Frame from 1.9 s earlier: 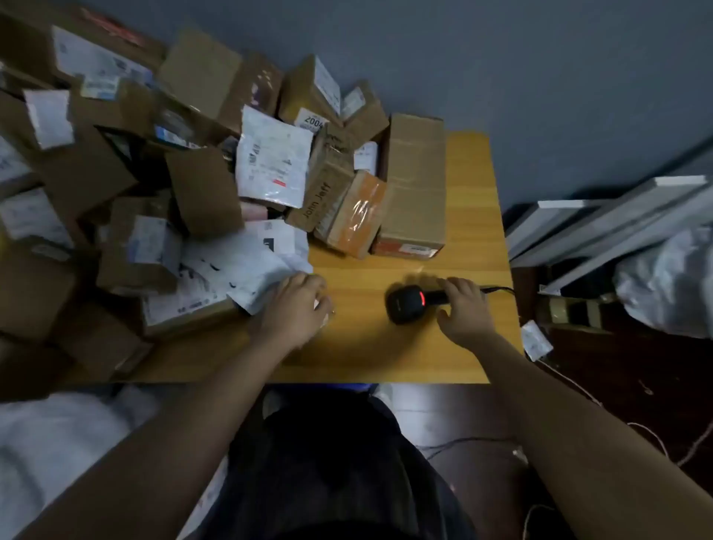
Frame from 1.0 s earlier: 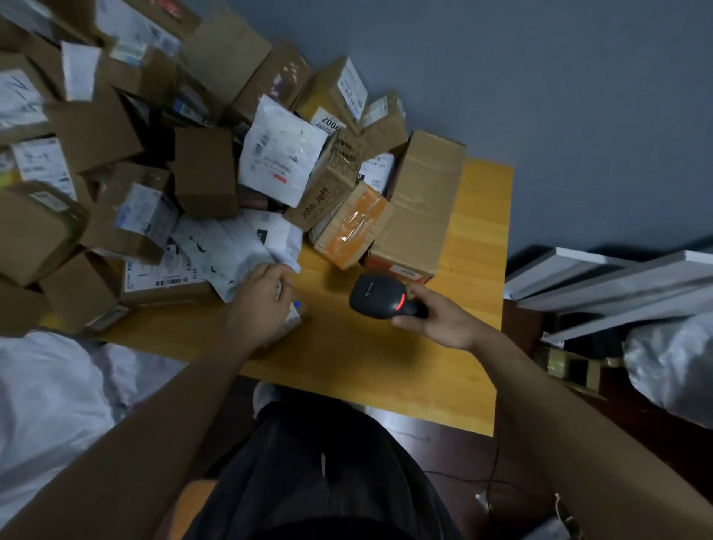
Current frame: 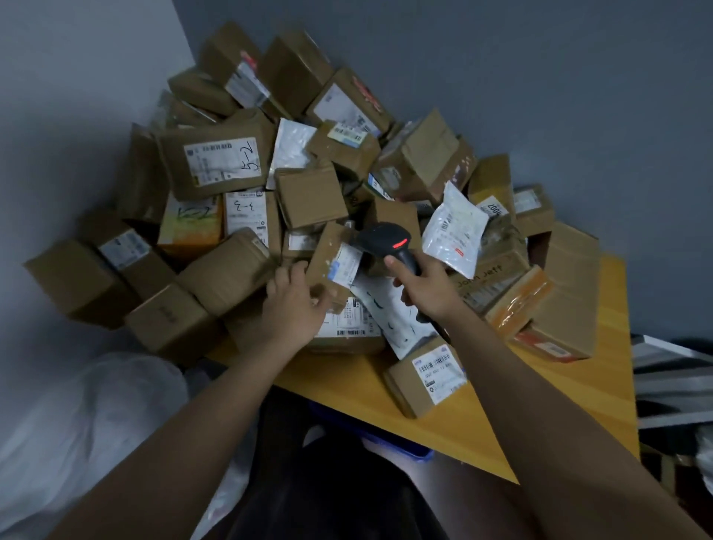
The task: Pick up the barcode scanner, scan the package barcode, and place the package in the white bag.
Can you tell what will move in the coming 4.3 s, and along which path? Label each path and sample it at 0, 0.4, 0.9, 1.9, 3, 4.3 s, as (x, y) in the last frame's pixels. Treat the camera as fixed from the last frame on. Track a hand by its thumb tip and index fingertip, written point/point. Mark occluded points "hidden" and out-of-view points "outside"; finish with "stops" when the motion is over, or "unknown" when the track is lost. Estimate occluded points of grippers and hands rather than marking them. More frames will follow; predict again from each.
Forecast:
black barcode scanner: (389, 244) (401, 252) (395, 263) (315, 266) (138, 391) (151, 375)
flat cardboard box with blue-white label: (335, 263) (335, 260) (334, 230) (243, 243) (85, 460) (113, 456)
left hand: (332, 288)/(304, 260) (351, 300)/(304, 265) (325, 279)/(292, 218) (259, 292)/(183, 251) (113, 478)/(51, 493) (140, 472)/(85, 489)
right hand: (389, 255)/(394, 266) (396, 267)/(399, 276) (388, 290)/(407, 300) (311, 297)/(328, 303) (142, 410)/(153, 397) (166, 391)/(167, 380)

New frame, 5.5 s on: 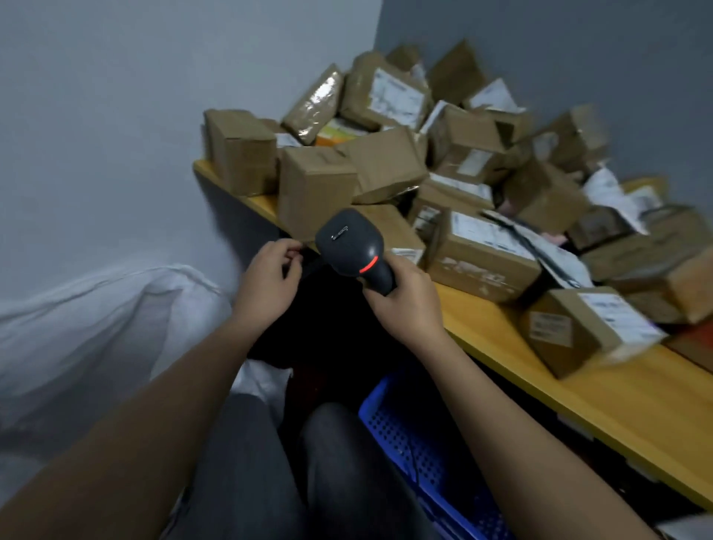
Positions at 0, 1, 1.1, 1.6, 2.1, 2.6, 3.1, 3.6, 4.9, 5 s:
black barcode scanner: (355, 249) outside outside outside (501, 216) (466, 217) (232, 259) (207, 309) (593, 239) (611, 235)
cube cardboard box with white label: (588, 330) (619, 336) (622, 332) (608, 315) (404, 191) (382, 181) (124, 269) hidden hidden hidden
left hand: (298, 254)/(302, 245) (646, 378)/(585, 287) (655, 378)/(581, 288) (617, 385)/(577, 279) (384, 261)/(365, 157) (360, 247)/(331, 146) (155, 323)/(43, 282) (129, 407)/(59, 381) (481, 249)/(461, 217) (494, 252)/(465, 213)
right hand: (366, 285)/(368, 263) (711, 351)/outside (712, 359)/outside (694, 349)/(706, 344) (479, 259)/(490, 271) (445, 253)/(455, 266) (234, 293)/(250, 296) (219, 332)/(226, 330) (574, 269)/(580, 274) (590, 264)/(596, 272)

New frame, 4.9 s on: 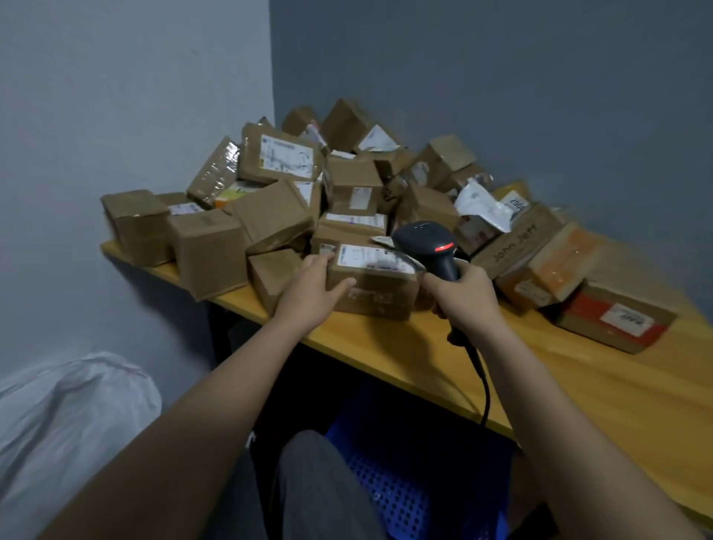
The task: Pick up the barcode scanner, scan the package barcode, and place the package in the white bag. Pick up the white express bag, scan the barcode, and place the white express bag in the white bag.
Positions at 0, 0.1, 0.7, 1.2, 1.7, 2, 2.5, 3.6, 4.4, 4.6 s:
black barcode scanner: (429, 247) (444, 241) (445, 239) (437, 262) (445, 246) (434, 228) (434, 227) (223, 231) (114, 393) (118, 395)
rectangular cardboard box with large label: (373, 279) (381, 276) (397, 277) (396, 308) (387, 281) (374, 231) (360, 214) (79, 222) outside hidden
left hand: (353, 274)/(336, 249) (368, 274)/(342, 245) (388, 264)/(346, 254) (386, 287)/(367, 295) (365, 268)/(343, 258) (357, 245)/(324, 217) (368, 254)/(312, 211) (158, 256)/(99, 232) (7, 524)/outside (21, 488)/(15, 497)
right hand: (422, 275)/(428, 279) (436, 269)/(442, 274) (437, 265)/(443, 271) (427, 285)/(433, 286) (423, 270)/(428, 275) (413, 256)/(418, 258) (416, 258)/(423, 262) (222, 270)/(232, 280) (128, 414)/(130, 412) (131, 415)/(135, 411)

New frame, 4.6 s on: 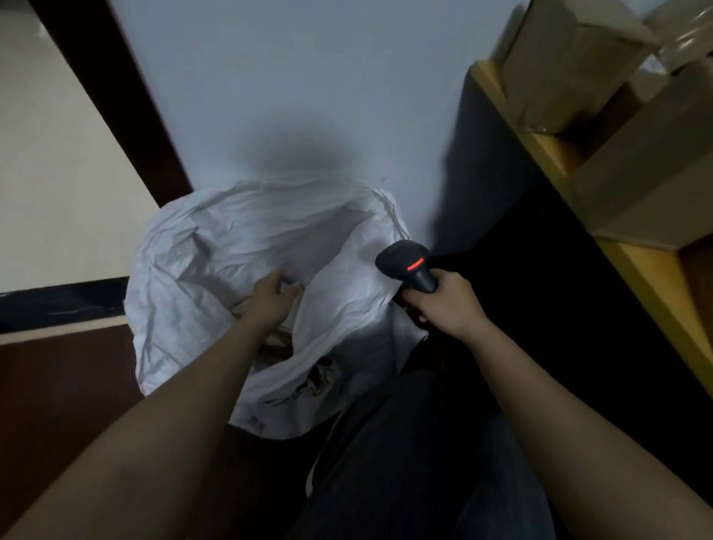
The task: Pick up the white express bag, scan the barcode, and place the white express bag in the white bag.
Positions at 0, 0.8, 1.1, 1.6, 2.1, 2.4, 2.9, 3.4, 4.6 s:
black barcode scanner: (407, 265) outside hidden hidden hidden hidden hidden hidden hidden
left hand: (302, 279)/(294, 279) outside outside outside unknown
right hand: (405, 294)/(412, 294) outside unknown

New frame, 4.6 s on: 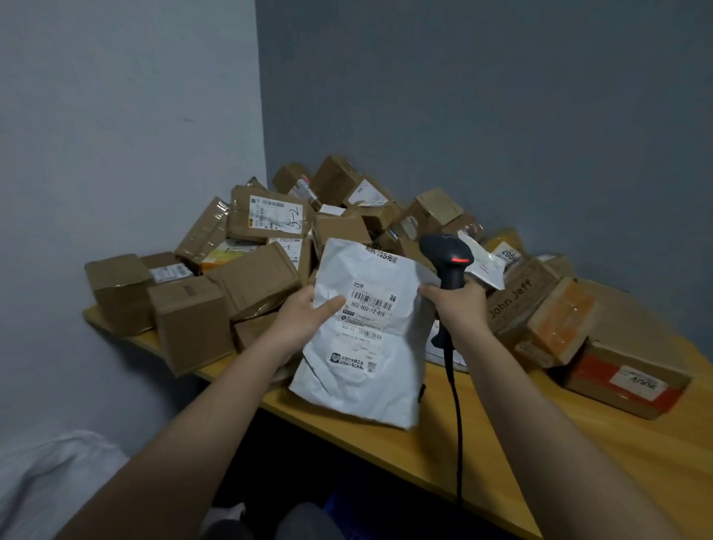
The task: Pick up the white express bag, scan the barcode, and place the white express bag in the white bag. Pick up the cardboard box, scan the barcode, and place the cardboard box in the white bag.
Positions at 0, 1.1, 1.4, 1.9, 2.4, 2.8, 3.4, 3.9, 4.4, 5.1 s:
black barcode scanner: (448, 257) (389, 303) (389, 304) (285, 290) (45, 440) (53, 488) (118, 455) (261, 360) (377, 323) (396, 337)
white express mailer bag: (365, 331) (361, 297) (360, 297) (226, 296) outside outside outside hidden hidden hidden
small cardboard box with orange-marked label: (256, 334) (256, 334) (256, 334) (256, 334) (256, 334) (256, 334) (256, 334) (256, 334) (261, 336) (346, 371)
left hand: (345, 293)/(344, 294) (321, 288)/(328, 287) (320, 286)/(327, 285) (177, 280)/(185, 276) outside outside (43, 500)/(53, 495) (205, 365)/(212, 365) (319, 352)/(286, 334) (345, 356)/(334, 343)
right hand: (420, 286)/(436, 284) (378, 331)/(386, 345) (376, 328)/(385, 344) (276, 321)/(285, 331) (55, 472)/(69, 479) (60, 516)/(77, 513) (126, 477)/(134, 475) (260, 388)/(266, 394) (374, 345)/(381, 348) (386, 357)/(393, 364)

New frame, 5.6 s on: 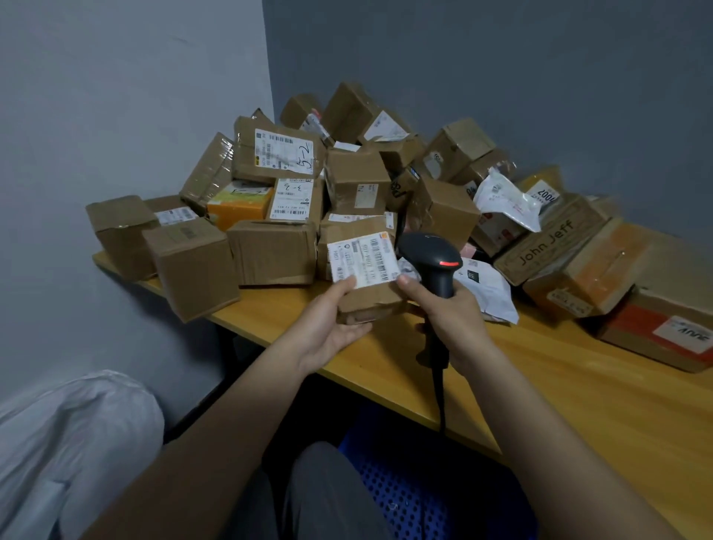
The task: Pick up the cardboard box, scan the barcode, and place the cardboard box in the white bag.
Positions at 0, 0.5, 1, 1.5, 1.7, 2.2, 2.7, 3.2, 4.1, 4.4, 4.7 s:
black barcode scanner: (432, 261) (421, 248) (425, 262) (403, 272) (408, 271) (383, 275) (113, 380) (81, 421) (290, 249) (302, 223) (309, 223)
small cardboard box with orange-marked label: (363, 268) (357, 305) (339, 272) (352, 258) (355, 256) (326, 266) outside outside outside hidden hidden
plain tall cardboard box: (192, 268) (192, 268) (192, 268) (192, 268) (192, 268) (192, 268) (192, 268) (192, 268) (207, 256) (217, 266) (211, 275)
left hand: (359, 281)/(363, 280) (342, 282)/(341, 268) (323, 273)/(299, 258) (342, 261)/(320, 247) (343, 260)/(320, 245) (313, 264)/(291, 253) (7, 449)/outside outside (221, 253)/(146, 226) (245, 237)/(177, 217) (229, 239)/(165, 214)
right hand: (398, 275)/(408, 278) (391, 295)/(407, 281) (411, 285)/(417, 296) (394, 299)/(403, 306) (397, 296)/(407, 307) (374, 303)/(381, 310) (121, 409)/(137, 413) (85, 444)/(104, 440) (285, 274)/(296, 284) (299, 246)/(308, 255) (305, 244)/(314, 254)

